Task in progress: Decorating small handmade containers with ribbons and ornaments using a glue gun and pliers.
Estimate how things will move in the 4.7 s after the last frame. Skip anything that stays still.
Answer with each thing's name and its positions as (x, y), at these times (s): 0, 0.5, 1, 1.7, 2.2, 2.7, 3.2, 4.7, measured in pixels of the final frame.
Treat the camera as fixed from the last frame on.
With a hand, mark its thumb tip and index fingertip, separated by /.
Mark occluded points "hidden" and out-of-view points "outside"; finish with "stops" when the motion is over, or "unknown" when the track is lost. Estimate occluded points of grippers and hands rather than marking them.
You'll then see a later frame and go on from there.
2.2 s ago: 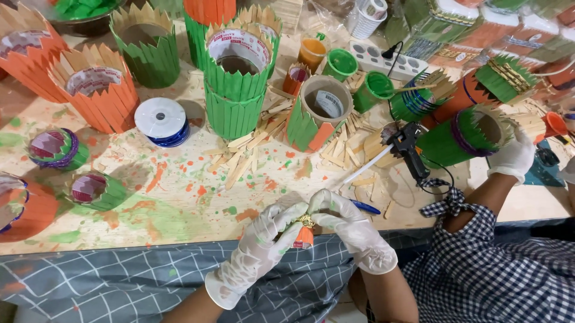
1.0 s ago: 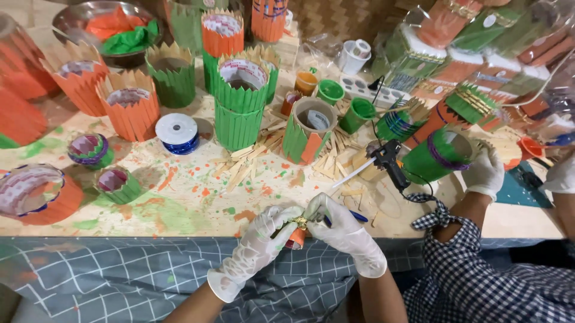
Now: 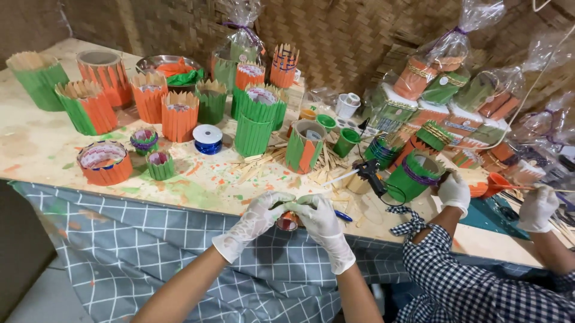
small orange stick container with gold ribbon: (287, 220) (295, 220) (294, 206) (294, 190) (294, 203) (293, 205) (296, 195) (293, 193)
left hand: (292, 203)/(293, 198) (276, 216)/(285, 216) (279, 198)/(285, 192) (277, 203)/(275, 191) (279, 223)/(277, 218) (272, 222)/(273, 221) (275, 227)/(280, 184) (286, 197)/(287, 180)
right hand: (293, 208)/(293, 203) (308, 210)/(305, 206) (312, 206)/(311, 203) (308, 215)/(312, 207) (314, 218)/(308, 214) (326, 214)/(312, 212) (303, 224)/(318, 191) (290, 201)/(294, 179)

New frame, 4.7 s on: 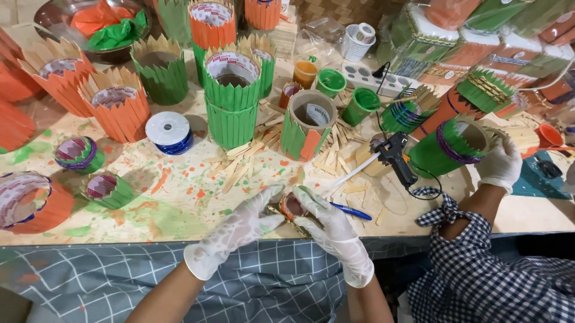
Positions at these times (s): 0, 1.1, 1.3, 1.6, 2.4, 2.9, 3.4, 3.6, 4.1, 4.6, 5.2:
small orange stick container with gold ribbon: (294, 206) (293, 206) (297, 204) (296, 206) (296, 206) (296, 206) (298, 206) (296, 201) (296, 208) (298, 210) (305, 218)
blue-handled cutting pliers: (346, 211) (346, 211) (346, 211) (346, 211) (346, 211) (346, 211) (337, 219) (348, 222) (340, 246) stops
left hand: (284, 217)/(283, 185) (277, 201)/(281, 191) (275, 212)/(285, 189) (278, 225)/(289, 182) (286, 222)/(280, 180) (264, 217)/(268, 170) (306, 223)/(304, 189) (307, 214)/(300, 187) (307, 221)/(288, 188) (309, 222)/(293, 187) (317, 224)/(315, 209)
right hand: (291, 222)/(292, 191) (294, 219)/(296, 192) (293, 235)/(307, 184) (299, 226)/(302, 187) (306, 232)/(317, 190) (337, 234)/(357, 201) (323, 237)/(350, 203) (336, 233)/(355, 205) (329, 257)/(331, 226) (335, 256)/(330, 226) (336, 256)/(331, 226)

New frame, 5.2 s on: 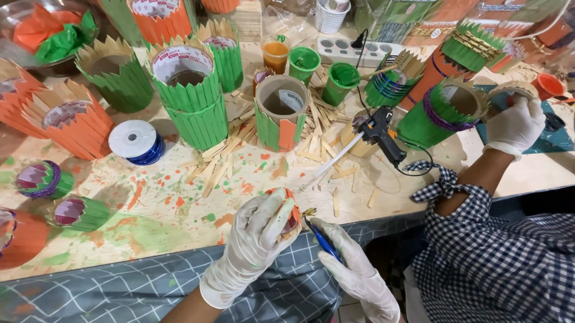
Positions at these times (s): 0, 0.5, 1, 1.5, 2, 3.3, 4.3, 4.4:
small orange stick container with gold ribbon: (284, 214) (287, 215) (294, 220) (298, 226) (295, 239) (289, 222) (283, 226) (283, 226)
blue-handled cutting pliers: (322, 240) (318, 234) (328, 231) (330, 231) (344, 238) (347, 239) (332, 239) (335, 237)
left hand: (298, 218)/(290, 205) (303, 224)/(300, 210) (309, 232)/(299, 218) (315, 238)/(303, 235) (313, 254)/(289, 240) (307, 234)/(275, 208) (304, 239)/(265, 217) (304, 239)/(266, 218)
right hand: (318, 251)/(312, 218) (319, 246)/(309, 219) (324, 239)/(314, 226) (339, 229)/(327, 230) (341, 232)/(316, 238) (351, 222)/(327, 252) (336, 234)/(328, 239) (333, 232)/(328, 251)

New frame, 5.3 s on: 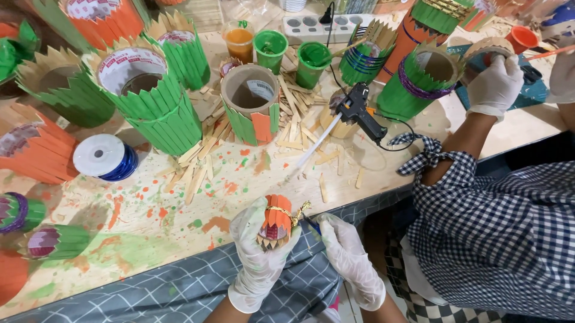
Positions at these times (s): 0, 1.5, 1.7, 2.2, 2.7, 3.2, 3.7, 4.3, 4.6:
blue-handled cutting pliers: (314, 225) (310, 238) (317, 235) (326, 225) (331, 220) (321, 234) stops
left hand: (299, 225)/(260, 214) (271, 219)/(265, 194) (274, 224)/(273, 199) (284, 232)/(283, 202) (282, 224)/(268, 203) (284, 231)/(260, 201) (286, 232)/(261, 202) (290, 233)/(256, 200) (288, 233)/(242, 212)
right hand: (323, 218)/(330, 239) (286, 237)/(294, 223) (294, 233)/(297, 226) (303, 228)/(306, 223) (312, 224)/(312, 212) (308, 239)/(308, 227) (306, 239)/(303, 225) stops

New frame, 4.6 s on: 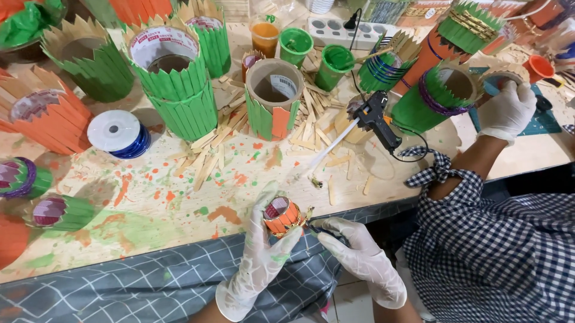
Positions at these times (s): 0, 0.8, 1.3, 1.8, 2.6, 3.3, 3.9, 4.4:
small orange stick container with gold ribbon: (283, 216) (284, 216) (286, 206) (289, 203) (280, 201) (281, 200) (285, 201) (282, 205)
blue-handled cutting pliers: (327, 232) (326, 233) (316, 226) (316, 222) (316, 218) (307, 211) (309, 213) (316, 207)
left hand: (298, 230)/(259, 203) (304, 231)/(266, 183) (302, 213)/(300, 192) (302, 210)/(299, 208) (291, 208)/(290, 195) (290, 208)/(291, 193) (291, 208)/(290, 195) (289, 211)/(295, 185)
right hand: (317, 235)/(309, 225) (318, 236)/(313, 226) (317, 226)/(315, 237) (321, 225)/(315, 232) (309, 222)/(304, 211) (305, 214)/(311, 228) (307, 210)/(299, 215) (306, 213)/(301, 206)

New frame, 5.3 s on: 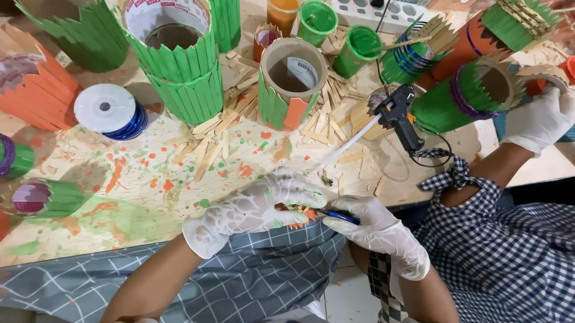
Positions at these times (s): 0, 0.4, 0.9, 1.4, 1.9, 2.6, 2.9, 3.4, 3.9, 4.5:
small orange stick container with gold ribbon: (296, 214) (298, 212) (300, 212) (302, 210) (310, 217) (313, 220) (315, 221) (317, 224) (311, 223) (311, 224)
blue-handled cutting pliers: (336, 215) (338, 214) (337, 213) (329, 215) (332, 221) (332, 220) (334, 219) (333, 220) (340, 227) (350, 237)
left hand: (315, 219)/(328, 202) (314, 221)/(326, 202) (320, 219)/(331, 198) (313, 223)/(320, 185) (322, 231)/(312, 192) (326, 231)/(316, 199) (329, 232)/(319, 201) (330, 233)/(321, 203) (322, 236)/(319, 203) (321, 240)/(320, 211)
right hand: (320, 222)/(321, 214) (318, 217)/(316, 211) (324, 212)/(320, 216) (328, 221)/(333, 226) (339, 223)/(329, 213) (338, 225)/(332, 222) (346, 214)/(338, 225) (346, 212)/(331, 213) (350, 212)/(341, 228) (341, 242)/(354, 247)

